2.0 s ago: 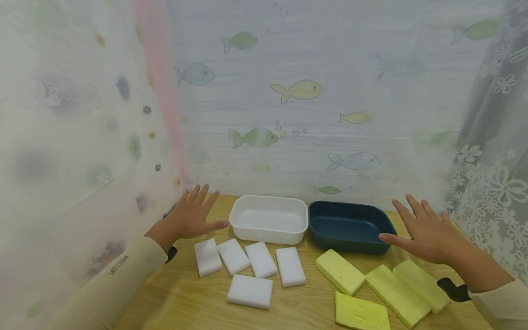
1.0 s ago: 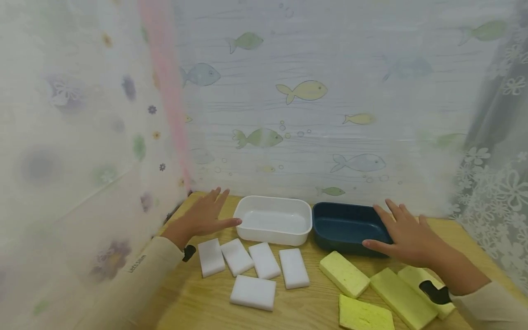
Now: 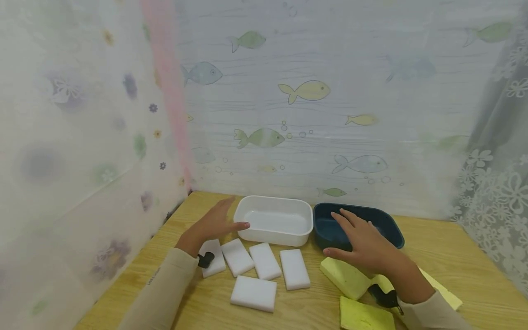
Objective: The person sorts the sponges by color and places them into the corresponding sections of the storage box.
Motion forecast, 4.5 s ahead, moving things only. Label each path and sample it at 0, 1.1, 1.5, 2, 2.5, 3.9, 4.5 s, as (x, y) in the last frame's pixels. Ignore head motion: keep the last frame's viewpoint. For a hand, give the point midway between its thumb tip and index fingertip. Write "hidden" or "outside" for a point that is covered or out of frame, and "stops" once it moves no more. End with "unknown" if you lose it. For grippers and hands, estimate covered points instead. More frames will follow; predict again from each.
white rectangular sponge: (295, 270) (295, 270) (294, 269) (297, 279) (298, 270) (292, 216) (292, 217)
right hand: (327, 232) (298, 263) (298, 274) (300, 285) (300, 275) (291, 218) (292, 216)

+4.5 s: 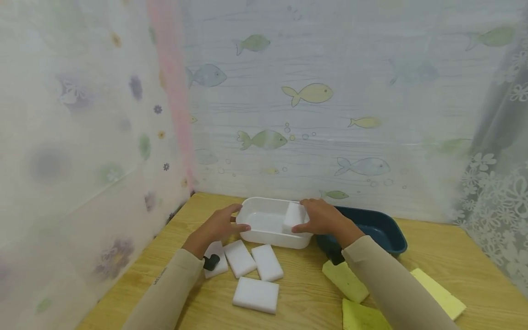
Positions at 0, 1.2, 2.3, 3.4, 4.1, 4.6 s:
right hand: (294, 218) (295, 219) (283, 226) (269, 271) (269, 277) (274, 269)

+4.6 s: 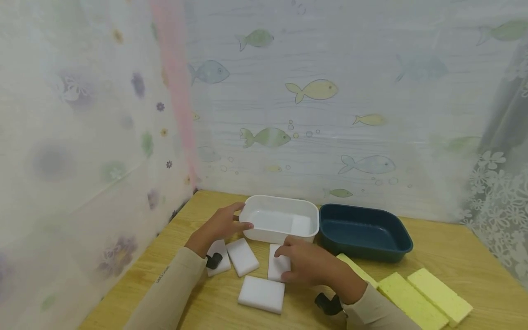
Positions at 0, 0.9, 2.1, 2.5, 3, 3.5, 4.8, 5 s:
white rectangular sponge: (280, 262) (285, 269) (281, 238) (283, 219) (283, 211) (281, 212) (276, 218) (276, 219)
right hand: (277, 268) (285, 273) (282, 242) (284, 225) (284, 214) (281, 213) (277, 220) (276, 221)

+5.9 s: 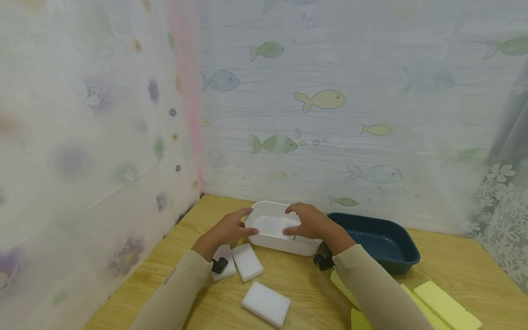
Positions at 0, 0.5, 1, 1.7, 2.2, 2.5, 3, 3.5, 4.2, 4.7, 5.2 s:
white rectangular sponge: (266, 304) (266, 304) (266, 304) (266, 304) (267, 303) (267, 303) (267, 302) (270, 287) (275, 259) (276, 237) (278, 224)
right hand: (282, 223) (276, 230) (275, 269) (279, 301) (282, 311) (282, 312) (283, 310) (285, 293) (289, 267) (289, 247) (287, 234)

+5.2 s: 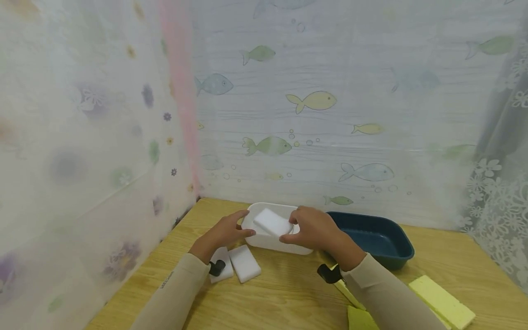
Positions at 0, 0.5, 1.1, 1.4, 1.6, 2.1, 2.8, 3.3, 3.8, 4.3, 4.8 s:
white rectangular sponge: (274, 224) (273, 216) (270, 215) (268, 216) (267, 217) (264, 219) (261, 225) stops
right hand: (283, 234) (281, 228) (275, 227) (271, 225) (270, 225) (267, 226) (266, 224) (262, 229) (253, 255) (246, 270) (251, 278)

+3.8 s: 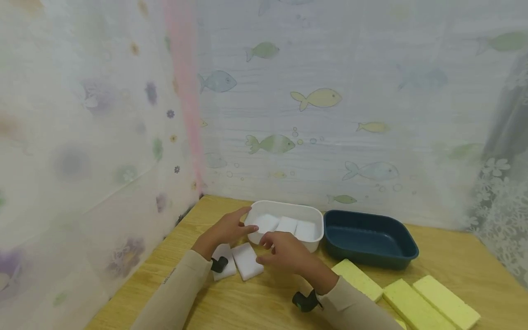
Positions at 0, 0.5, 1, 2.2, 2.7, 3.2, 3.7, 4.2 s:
white rectangular sponge: (247, 261) (247, 261) (249, 264) (259, 275) (261, 269) (264, 259) (270, 246) (276, 229)
right hand: (255, 253) (248, 268) (254, 276) (265, 286) (265, 279) (268, 268) (271, 256) (278, 242)

